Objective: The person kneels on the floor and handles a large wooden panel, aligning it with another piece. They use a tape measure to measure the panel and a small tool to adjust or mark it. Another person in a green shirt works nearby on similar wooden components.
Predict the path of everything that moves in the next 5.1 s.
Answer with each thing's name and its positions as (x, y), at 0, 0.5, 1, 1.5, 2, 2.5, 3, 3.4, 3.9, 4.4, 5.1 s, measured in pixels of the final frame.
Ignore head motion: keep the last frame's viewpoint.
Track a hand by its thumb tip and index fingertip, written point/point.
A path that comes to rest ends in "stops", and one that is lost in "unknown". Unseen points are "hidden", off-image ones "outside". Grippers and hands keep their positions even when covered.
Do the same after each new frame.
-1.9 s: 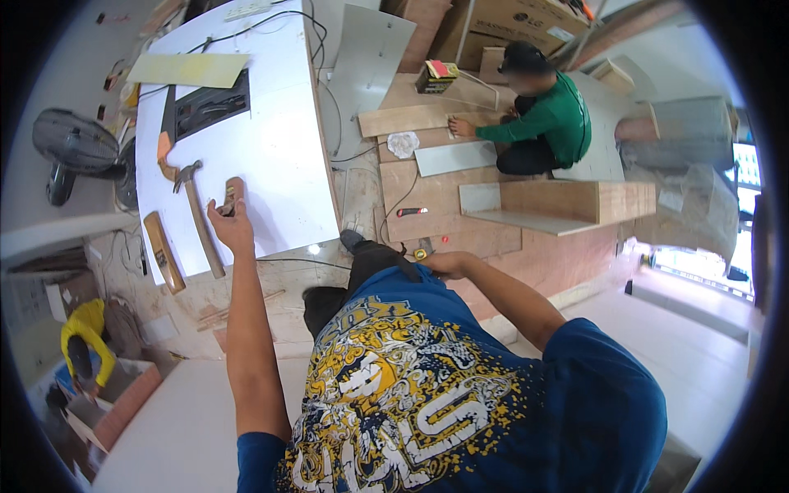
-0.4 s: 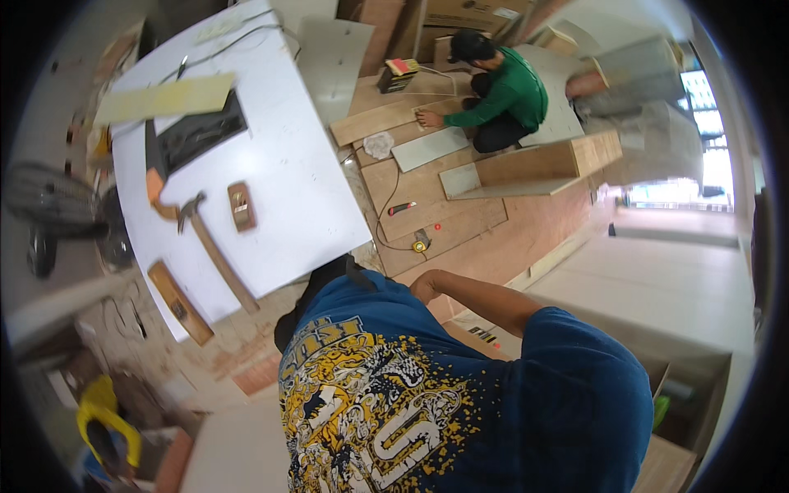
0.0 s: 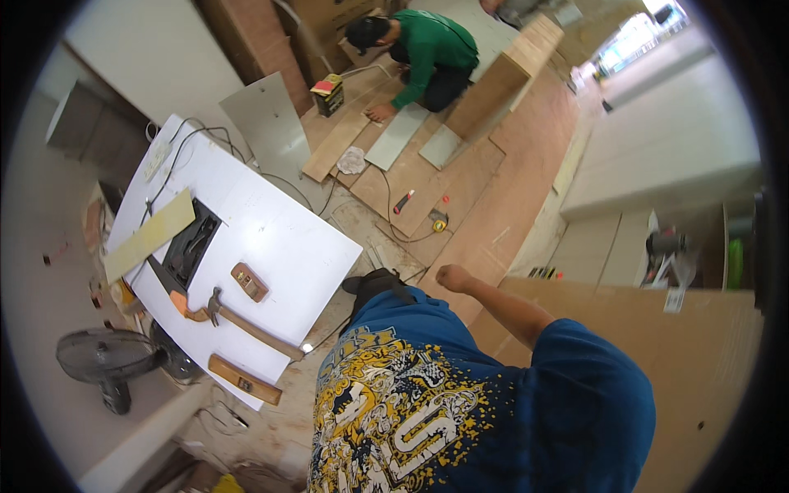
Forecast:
yellow tape measure: (439, 226) (439, 226) (439, 226) (439, 226) (439, 226) (439, 226) (439, 226) (439, 226) (438, 231) (459, 251) (563, 213)
left hand: (327, 398)/(330, 396) (317, 383)/(319, 382) (345, 373)/(348, 373) (388, 355)/(386, 359) (344, 347)/(346, 348) (355, 321)/(350, 324) (367, 247)/(351, 231) (345, 243)/(328, 233) (348, 237)/(320, 235) (370, 234)/(353, 217) (561, 202)/(558, 207)
right hand: (438, 280)/(439, 281) (455, 378)/(457, 376) (478, 366)/(478, 363) (529, 296)/(528, 297) (537, 244)/(534, 247) (512, 299)/(510, 300) (500, 269)/(500, 269) (449, 243)/(449, 231) (436, 237)/(440, 228) (454, 260)/(448, 254) (566, 221)/(560, 216)

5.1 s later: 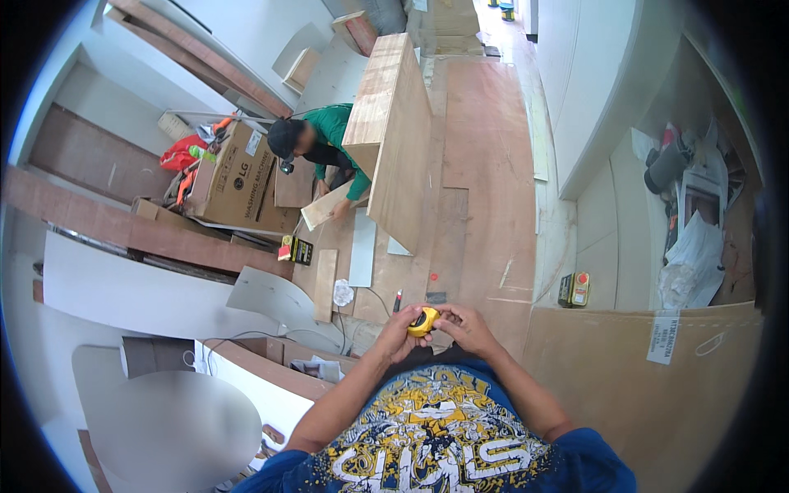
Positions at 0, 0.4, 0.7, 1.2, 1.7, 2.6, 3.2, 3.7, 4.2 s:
yellow tape measure: (423, 322) (450, 312) (469, 299) (258, 237) (216, 185) (334, 99) (329, 122) (340, 120) (317, 135)
left hand: (418, 309)/(430, 307) (463, 317)/(461, 303) (483, 313)/(503, 279) (287, 278)/(289, 279) (226, 221)/(220, 226) (342, 101)/(338, 100) (338, 124)/(337, 125) (352, 124)/(353, 128) (338, 134)/(329, 135)
right hand: (439, 321)/(438, 315) (470, 305)/(469, 301) (495, 292)/(495, 295) (657, 177)/(653, 181) (616, 158)/(614, 166) (511, 339)/(509, 338) (518, 324)/(516, 323) (510, 328)/(506, 330) (503, 326)/(499, 328)

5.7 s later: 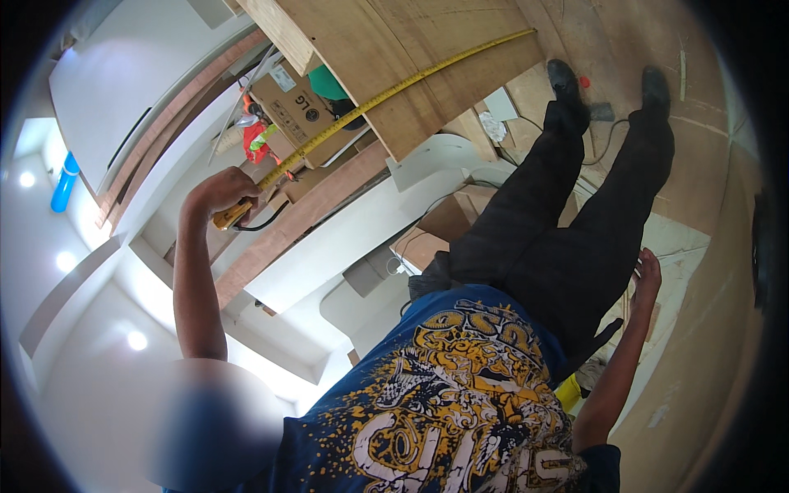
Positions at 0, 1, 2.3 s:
yellow tape measure: (231, 213) (241, 203) (356, 247)
left hand: (258, 190)/(248, 204) (253, 191)/(255, 189) (365, 235)/(366, 237)
right hand: (647, 253)/(644, 247) (656, 258)/(652, 250) (680, 117)/(674, 112)

